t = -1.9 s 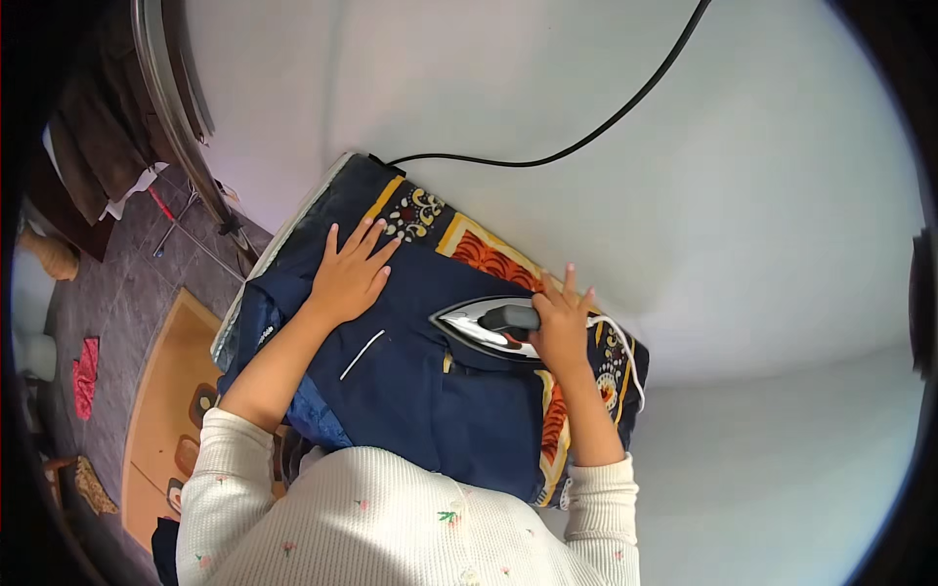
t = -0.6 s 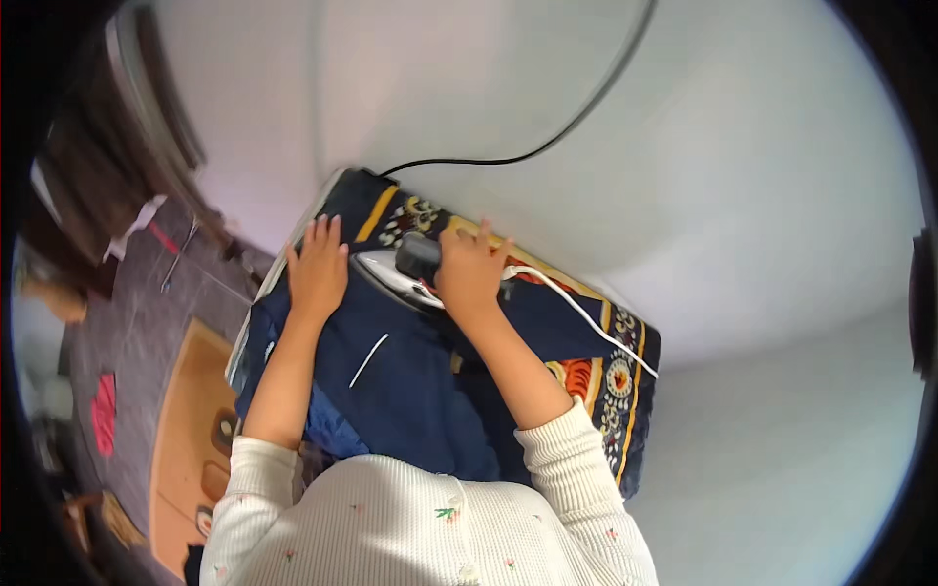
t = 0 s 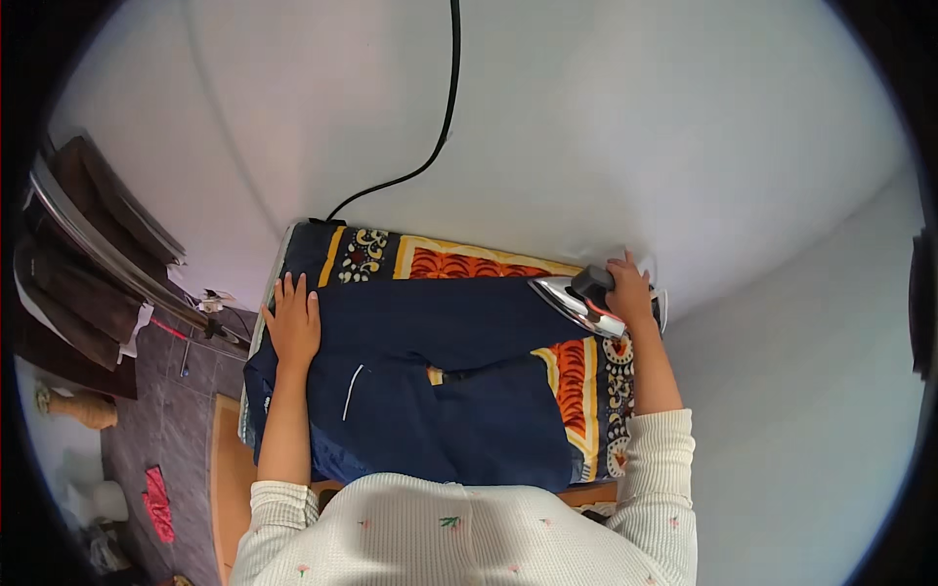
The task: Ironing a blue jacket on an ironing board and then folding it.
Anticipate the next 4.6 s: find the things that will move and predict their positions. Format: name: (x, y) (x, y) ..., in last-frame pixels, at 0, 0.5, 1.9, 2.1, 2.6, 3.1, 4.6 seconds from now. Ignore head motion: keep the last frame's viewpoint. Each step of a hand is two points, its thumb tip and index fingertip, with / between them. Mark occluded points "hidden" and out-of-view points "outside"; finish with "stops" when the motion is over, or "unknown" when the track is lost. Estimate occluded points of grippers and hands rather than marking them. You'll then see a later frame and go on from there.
silver and black clothes iron: (586, 300) (474, 350) (395, 301) (367, 294) (513, 340) (473, 350) (379, 311)
right hand: (614, 294)/(605, 270) (498, 332)/(486, 318) (422, 272)/(424, 269) (389, 271)/(384, 254) (548, 329)/(536, 307) (510, 335)/(503, 319) (406, 300)/(408, 284)

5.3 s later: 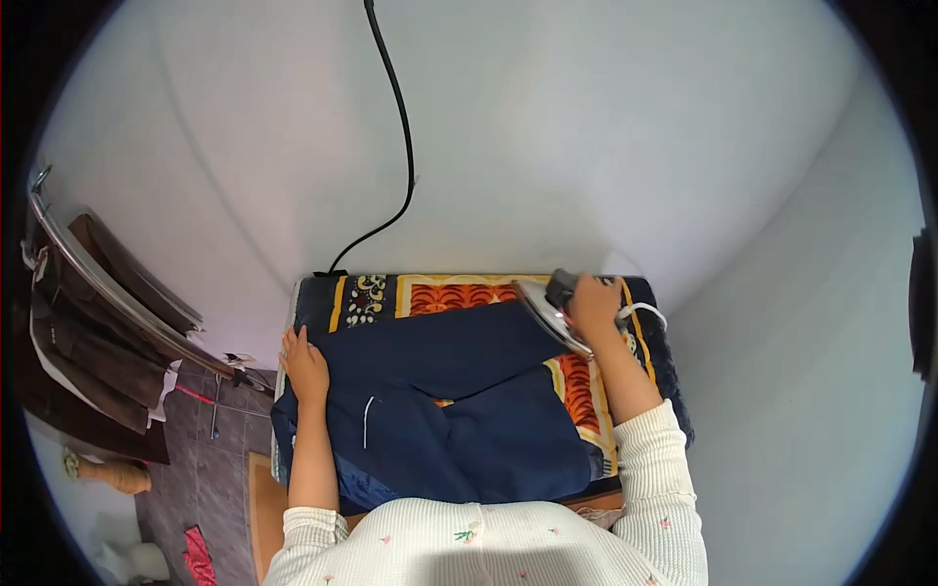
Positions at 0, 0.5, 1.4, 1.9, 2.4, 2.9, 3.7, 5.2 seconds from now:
silver and black clothes iron: (558, 308) (616, 347) (632, 286) stops
navy blue jacket: (432, 415) (432, 415) (432, 415) (432, 415) (432, 423) (426, 440) (449, 391) (445, 398)
left hand: (310, 345)/(303, 326) (324, 342)/(310, 331) (328, 338)/(317, 331) (338, 338)/(322, 338) (396, 348)/(386, 330) (248, 313)/(254, 298) (354, 296)/(334, 257) (308, 356)/(318, 349)
right hand: (579, 296)/(583, 292) (637, 333)/(643, 326) (624, 310)/(643, 307) (560, 355)/(580, 346) (535, 403)/(545, 390) (649, 407)/(666, 382) (549, 308)/(567, 274) (604, 359)/(609, 361)

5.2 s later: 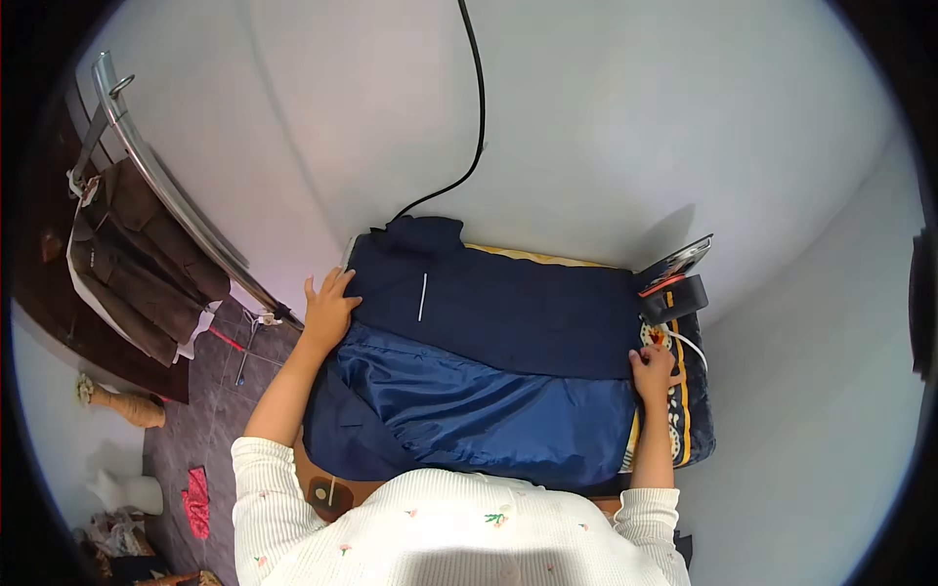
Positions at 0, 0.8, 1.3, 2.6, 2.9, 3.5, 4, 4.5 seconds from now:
silver and black clothes iron: (671, 286) (671, 286) (674, 283) (544, 309) (504, 337) (530, 348) (571, 284) (572, 297)
navy blue jacket: (476, 366) (452, 362) stops
left hand: (349, 306)/(360, 301) (453, 318)/(450, 285) (486, 335)/(486, 301) (442, 321)/(435, 288) (437, 317)/(434, 287) stops
right hand: (634, 353)/(639, 356) (597, 343)/(613, 320) (681, 291)/(689, 295) (568, 302)/(568, 290) (534, 334)/(532, 322) (564, 338)/(561, 327) (592, 273)/(590, 262) (600, 290)/(596, 267)

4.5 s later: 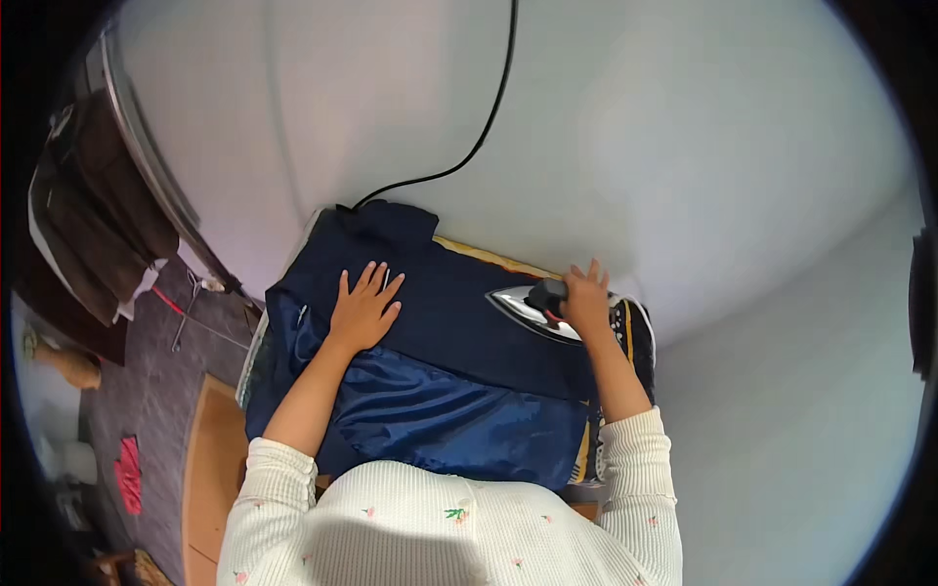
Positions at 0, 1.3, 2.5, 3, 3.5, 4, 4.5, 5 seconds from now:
silver and black clothes iron: (542, 308) (534, 321) (585, 378) (480, 322) (446, 336) (385, 295) (385, 286) (372, 285)
left hand: (397, 305)/(399, 275) (390, 307)/(385, 271) (369, 340)/(356, 283) (350, 331)/(337, 292) (332, 321)/(322, 287) (340, 330)/(300, 290) stops
right hand: (568, 304)/(567, 280) (562, 313)/(558, 291) (614, 374)/(613, 355) (504, 312)/(500, 297) (478, 318)/(470, 305) (408, 283)/(403, 261) (426, 275)/(416, 258) (401, 271)/(400, 251)

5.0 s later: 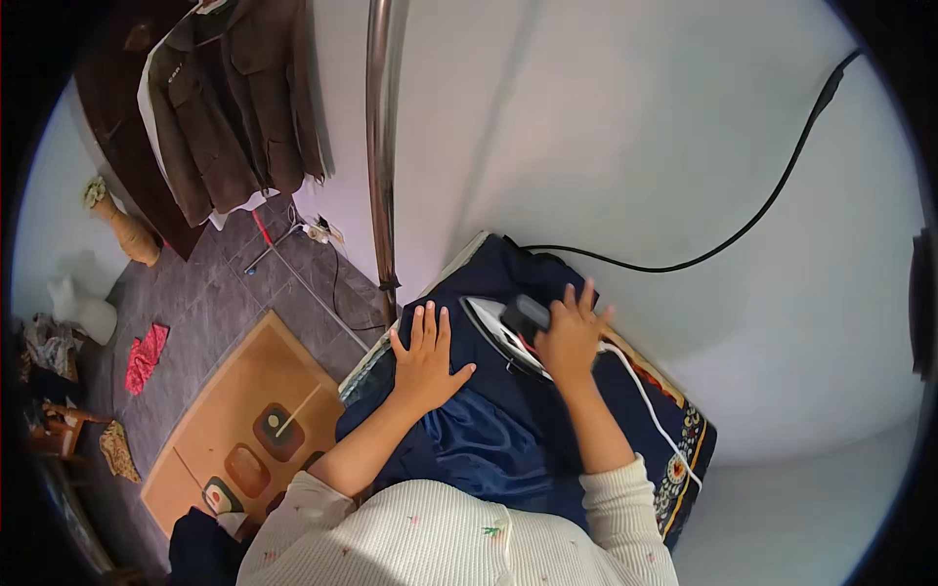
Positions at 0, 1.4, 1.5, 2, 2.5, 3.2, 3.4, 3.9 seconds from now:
silver and black clothes iron: (514, 333) (528, 334) (518, 310) (487, 318) (501, 288) (517, 348) (525, 382) (673, 438)
left hand: (468, 366)/(439, 310) (451, 341)/(439, 309) (453, 342)/(440, 312) (451, 343)/(422, 307) (453, 345)/(423, 309) (449, 342)/(426, 307) (451, 343)/(426, 308) (443, 339)/(419, 299)
right hand: (545, 330)/(552, 312) (555, 332)/(567, 319) (544, 311)/(554, 298) (510, 301)/(517, 289) (533, 277)/(545, 263) (535, 337)/(542, 328) (543, 383)/(546, 371) (690, 446)/(697, 434)

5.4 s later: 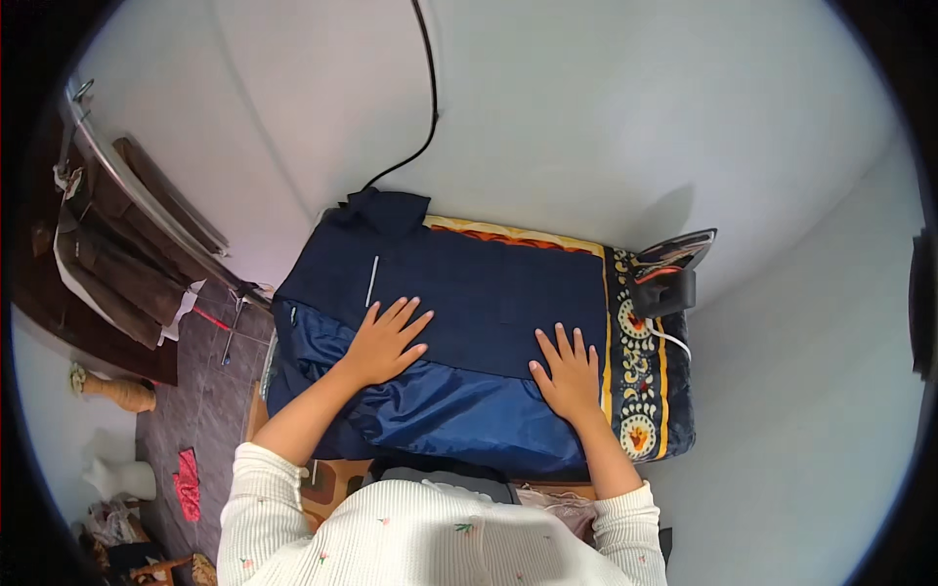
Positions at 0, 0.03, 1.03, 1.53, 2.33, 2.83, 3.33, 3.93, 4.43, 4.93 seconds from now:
navy blue jacket: (447, 344) (447, 344) (453, 322) (449, 335) (458, 335) (446, 340) stops
left hand: (422, 349)/(428, 313) (419, 354)/(427, 318) (384, 437)/(388, 429) (373, 446)/(362, 433) (353, 330)/(351, 316) (466, 394)/(460, 385) (444, 368)/(437, 367) (461, 334)/(456, 336) (464, 336)/(456, 344) (460, 342)/(451, 352)
right hand: (534, 363)/(541, 329) (534, 367)/(541, 334) (491, 397)/(512, 371) (457, 484)/(451, 470) (537, 361)/(548, 345) (485, 383)/(483, 378) (475, 346)/(474, 338) stops

